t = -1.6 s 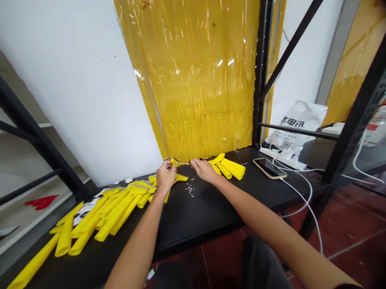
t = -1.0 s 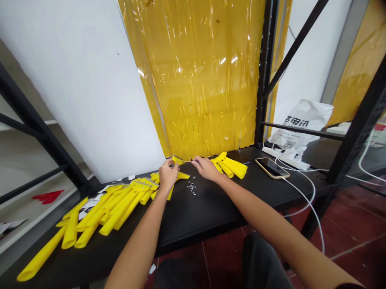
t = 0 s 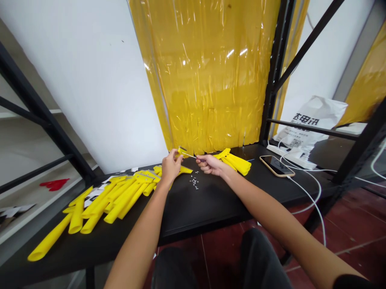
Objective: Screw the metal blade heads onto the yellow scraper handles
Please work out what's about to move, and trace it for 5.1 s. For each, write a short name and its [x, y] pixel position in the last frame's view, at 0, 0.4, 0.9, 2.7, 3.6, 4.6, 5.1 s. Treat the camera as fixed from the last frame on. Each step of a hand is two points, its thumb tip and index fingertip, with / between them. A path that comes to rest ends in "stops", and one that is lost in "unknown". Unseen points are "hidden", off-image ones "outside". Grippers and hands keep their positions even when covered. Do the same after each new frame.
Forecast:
yellow scraper with metal blade: [176, 166] [173, 169] [162, 171] hidden hidden hidden hidden
yellow scraper handle: hidden hidden hidden [171, 174] [176, 172] [177, 180] [178, 182]
metal scraper blade: hidden hidden hidden hidden [210, 166] [190, 157] [191, 152]
left hand: [182, 155]/[181, 153] [178, 167]/[182, 162] [176, 170]/[178, 169] [176, 162]/[176, 165] [181, 159]/[182, 162] [194, 160]/[192, 169] [195, 159]/[191, 166]
right hand: [197, 156]/[199, 162] [222, 149]/[224, 148] [225, 156]/[230, 153] [211, 169]/[213, 167] [217, 172]/[218, 169] [195, 163]/[197, 163] [197, 158]/[198, 159]

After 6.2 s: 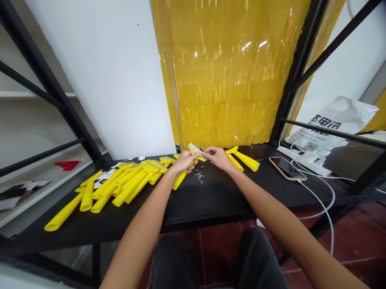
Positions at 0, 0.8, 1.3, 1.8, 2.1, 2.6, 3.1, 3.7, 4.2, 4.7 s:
small screwdriver: hidden hidden [206, 152] [206, 152] [206, 152] [208, 153] [207, 150] hidden hidden [223, 144]
yellow plastic clamp plate: hidden hidden hidden hidden hidden hidden hidden [224, 158] [225, 156] [214, 151]
right hand: [201, 154]/[203, 155] [201, 154]/[204, 156] [201, 156]/[205, 157] [201, 156]/[204, 158] [202, 157]/[202, 158] [203, 159]/[202, 159] [205, 153]/[205, 157] [226, 165]/[230, 161] [229, 161]/[229, 158] [215, 147]/[217, 147]

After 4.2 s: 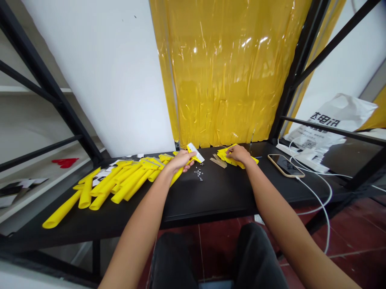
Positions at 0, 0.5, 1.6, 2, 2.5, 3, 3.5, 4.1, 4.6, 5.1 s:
small screwdriver: hidden [222, 141] hidden hidden [204, 151] [205, 150] [202, 164] [207, 146] hidden hidden
metal scraper blade: [196, 152] [199, 154] [199, 152] [200, 153] [203, 156] [202, 155] [192, 147] [204, 155] hidden hidden
yellow plastic clamp plate: [224, 153] [214, 148] [201, 155] [199, 155] [199, 156] [198, 155] [190, 150] [199, 155] [203, 159] [202, 159]
left hand: [197, 153]/[196, 158] [200, 155]/[198, 161] [199, 155]/[198, 161] [199, 157]/[199, 162] [204, 162]/[198, 166] [201, 161]/[199, 160] [193, 154]/[190, 155] [203, 161]/[200, 161] [206, 163]/[205, 162] [205, 163]/[204, 162]
right hand: [228, 158]/[228, 155] [215, 144]/[217, 144] [202, 155]/[200, 150] [200, 158]/[198, 152] [200, 159]/[203, 159] [200, 156]/[200, 158] [202, 175]/[201, 173] [204, 153]/[204, 155] [200, 155]/[201, 156] [201, 155]/[202, 157]

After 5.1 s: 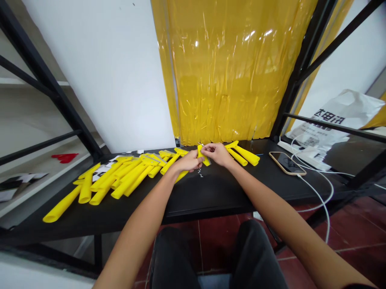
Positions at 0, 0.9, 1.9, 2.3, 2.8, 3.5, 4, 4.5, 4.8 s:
yellow scraper handle: [187, 170] [185, 168] [182, 164] [181, 162] [180, 164] [183, 165] [184, 165] [183, 164] [180, 162]
small screwdriver: hidden [205, 147] [210, 149] [203, 156] [202, 158] [211, 142] [210, 141] [209, 141] [201, 147]
metal scraper blade: hidden [203, 149] [193, 140] [189, 137] [187, 139] [192, 141] [194, 141] [192, 139] [184, 136]
yellow plastic clamp plate: [203, 156] [200, 152] [191, 144] [188, 141] [186, 143] [192, 145] [193, 145] [191, 143] [183, 140]
right hand: [201, 152]/[202, 153] [201, 152]/[203, 157] [204, 154]/[205, 155] [204, 161]/[202, 161] [202, 164]/[201, 164] [203, 148]/[202, 147] [201, 148]/[201, 148] [205, 143]/[204, 142] [203, 149]/[198, 146]

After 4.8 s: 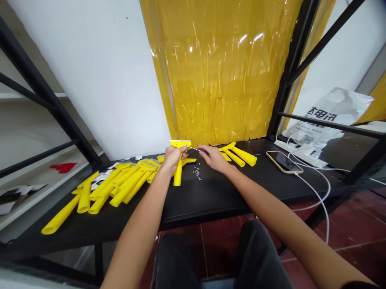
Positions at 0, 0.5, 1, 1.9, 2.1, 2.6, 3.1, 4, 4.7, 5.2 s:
left hand: [188, 147]/[186, 148] [187, 148]/[185, 151] [186, 148]/[184, 153] [186, 149]/[185, 153] [186, 146]/[185, 151] [188, 149]/[187, 152] [188, 152]/[187, 156] [188, 145]/[187, 154] [188, 155]/[187, 157] [186, 150]/[183, 148]
right hand: [200, 153]/[196, 150] [201, 151]/[196, 150] [203, 148]/[202, 148] [203, 151]/[203, 153] [203, 150]/[203, 152] [204, 150]/[205, 149] [204, 151]/[205, 156] stops

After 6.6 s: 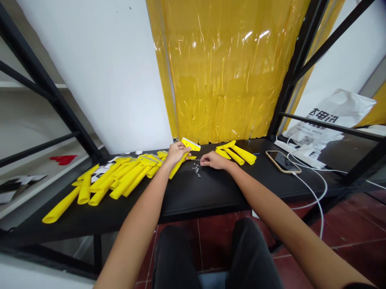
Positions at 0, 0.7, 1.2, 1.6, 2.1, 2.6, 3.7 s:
small screwdriver: [200, 161] [203, 142] [208, 139] [206, 140] [203, 141] [208, 144] [197, 162]
metal scraper blade: [192, 142] [195, 142] [197, 141] [195, 143] [197, 143] [200, 144] hidden
left hand: [192, 148]/[187, 148] [196, 147]/[198, 148] [198, 150]/[198, 151] [200, 150]/[197, 154] [199, 150]/[198, 154] [196, 150]/[191, 141] [187, 142]/[182, 142]
right hand: [201, 164]/[201, 166] [201, 147]/[201, 148] [201, 146]/[202, 145] [199, 151]/[199, 150] [198, 151]/[200, 146] [202, 150]/[203, 149] [198, 166]/[197, 166]

